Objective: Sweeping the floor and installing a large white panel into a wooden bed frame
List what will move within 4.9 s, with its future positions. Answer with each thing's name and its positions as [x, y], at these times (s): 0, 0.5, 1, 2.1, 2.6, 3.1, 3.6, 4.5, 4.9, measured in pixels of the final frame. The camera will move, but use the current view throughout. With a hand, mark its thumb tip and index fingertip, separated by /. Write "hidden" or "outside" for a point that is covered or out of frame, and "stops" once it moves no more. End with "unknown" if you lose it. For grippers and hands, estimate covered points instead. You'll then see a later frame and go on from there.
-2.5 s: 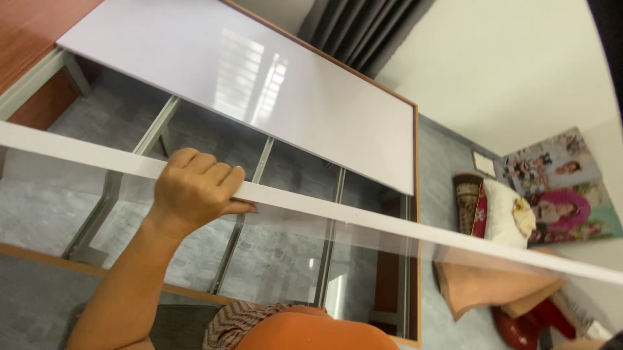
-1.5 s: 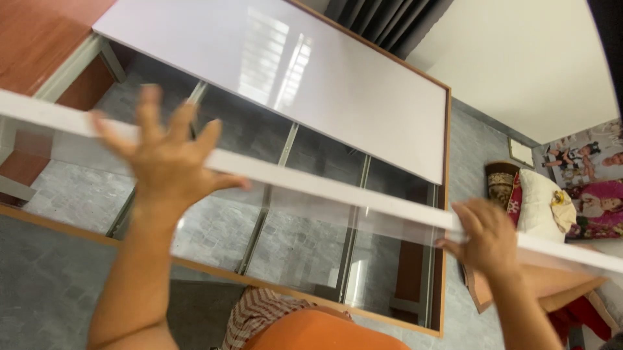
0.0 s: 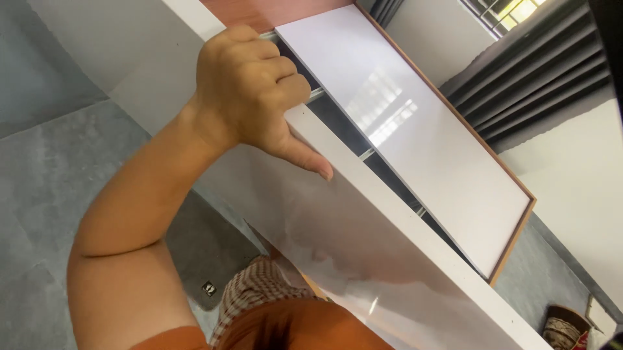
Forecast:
large glossy white panel: [326, 219] [55, 244] outside outside outside outside outside outside outside
left hand: [336, 181]/[264, 110] [103, 198]/[26, 131] outside outside unknown

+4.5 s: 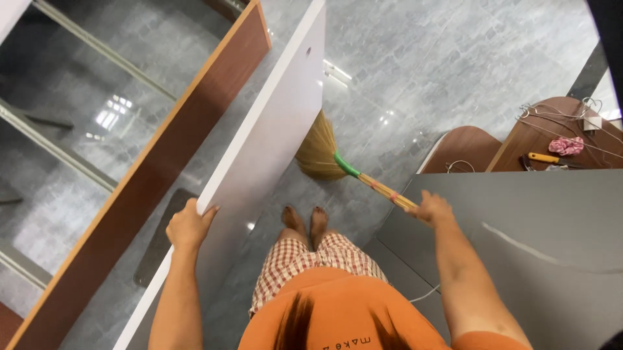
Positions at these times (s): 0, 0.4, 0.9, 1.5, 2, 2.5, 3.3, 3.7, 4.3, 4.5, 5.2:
large glossy white panel: [234, 199] [235, 198] [202, 233] [209, 261] [226, 269] [215, 295] [262, 213] [308, 234] [371, 251] [382, 256] [387, 274]
straw broom with green collar: [360, 176] [371, 169] [385, 105] outside outside [113, 17] [289, 119] [333, 165] [429, 184] [451, 198] [420, 187]
left hand: [218, 209]/[199, 212] [219, 206]/[201, 208] [198, 221]/[184, 227] [216, 233]/[209, 231] [252, 243]/[215, 238] [273, 168]/[276, 223] [331, 75]/[329, 121] [389, 124]/[385, 161] [477, 133]/[464, 168] [485, 142]/[473, 173] [511, 179]/[505, 198]
right hand: [404, 213]/[422, 193] [428, 213]/[441, 214] [498, 118]/[500, 116] outside outside [250, 29]/[263, 36] [314, 110]/[318, 110] [362, 151]/[359, 151] [441, 177]/[428, 173] [435, 201]/[434, 194] [399, 176]/[389, 173]

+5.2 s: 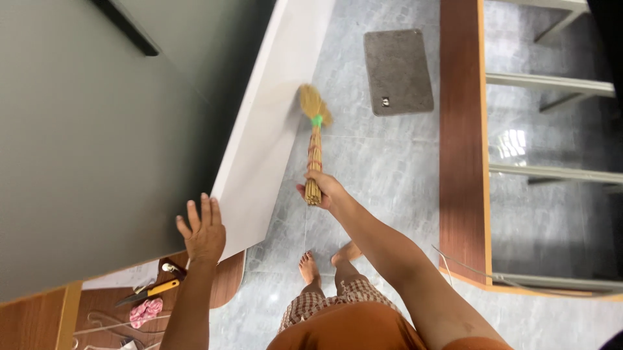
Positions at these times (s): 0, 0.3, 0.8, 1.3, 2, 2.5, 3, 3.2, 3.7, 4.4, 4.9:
large glossy white panel: [277, 87] [277, 97] [280, 95] [290, 95] [295, 102] [270, 136] [270, 136] [270, 136] [270, 136] [270, 136] hidden
straw broom with green collar: [315, 138] [330, 172] [343, 178] [372, 200] [400, 238] [392, 239] [429, 250] [430, 254] [443, 241] [456, 217] [459, 208]
left hand: [212, 222]/[213, 199] [212, 224]/[202, 198] [211, 225]/[208, 196] [229, 226]/[217, 196] [235, 221]/[228, 193] [311, 232]/[306, 208] [425, 300]/[419, 273] [517, 330]/[501, 281] [555, 285]/[549, 272] [584, 235]/[561, 227] outside
right hand: [306, 174]/[310, 178] [326, 200]/[328, 206] [352, 224]/[356, 232] [386, 246]/[384, 248] [417, 302]/[412, 308] [451, 338]/[453, 323] [528, 305]/[520, 299] [530, 311]/[523, 306] outside outside outside

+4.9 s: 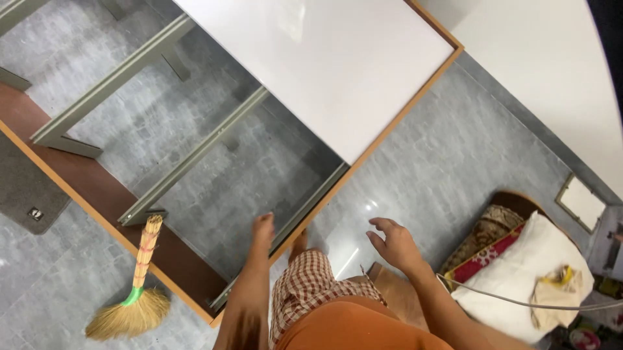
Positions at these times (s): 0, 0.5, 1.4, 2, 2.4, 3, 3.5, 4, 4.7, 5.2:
large glossy white panel: [316, 58] [316, 58] [315, 47] [314, 45] [318, 22] outside outside outside outside outside
left hand: [271, 215]/[270, 218] [331, 159]/[326, 167] [340, 141]/[332, 156] [339, 135]/[335, 152] [355, 112]/[348, 132] [404, 82]/[391, 89] [442, 43]/[426, 44] [475, 16]/[448, 35] outside outside
right hand: [370, 235]/[370, 223] [408, 146]/[406, 137] [392, 91]/[393, 94] [397, 90]/[398, 96] [421, 71]/[424, 91] [458, 66]/[462, 27] [458, 38]/[448, 24] [465, 41]/[460, 15] outside [485, 15]/outside

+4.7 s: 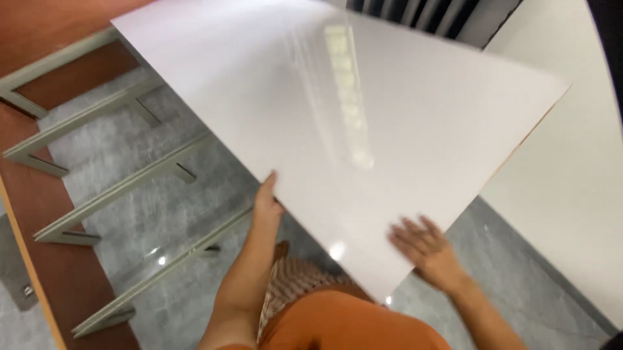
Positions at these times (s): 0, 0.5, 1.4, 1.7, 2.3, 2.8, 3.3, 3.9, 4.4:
large glossy white panel: [326, 112] [289, 98] [283, 104] [276, 88] [265, 70] [272, 45] [303, 34] outside outside
left hand: [276, 172]/[280, 170] [266, 161]/[282, 170] [285, 158]/[290, 171] [291, 153]/[291, 169] [272, 156]/[274, 154] [278, 77]/[282, 44] [309, 37]/outside outside outside
right hand: [407, 245]/[390, 236] [399, 253]/[381, 236] [419, 277]/[410, 248] [313, 209]/[328, 179] [311, 188]/[314, 158] [331, 139]/[337, 113] [377, 106]/[391, 77] [429, 50]/[460, 16] outside

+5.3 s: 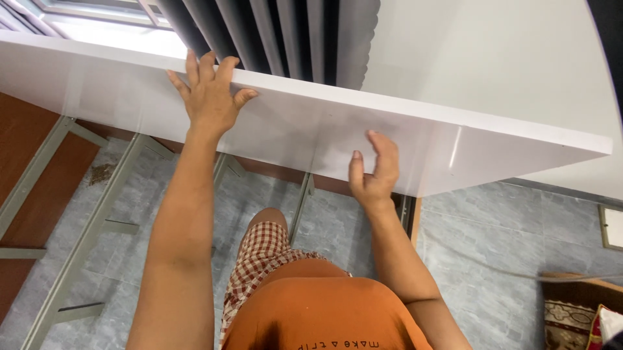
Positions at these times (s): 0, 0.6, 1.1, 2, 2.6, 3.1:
large glossy white panel: [282, 126] [251, 107] [207, 44] [189, 22] [198, 12] [204, 12]
left hand: [257, 92]/[237, 65] [268, 63]/[245, 31] [197, 2]/outside outside outside outside
right hand: [360, 153]/[369, 135] [264, 55]/[274, 29] [277, 14]/[302, 4] outside [310, 9]/outside [299, 24]/outside

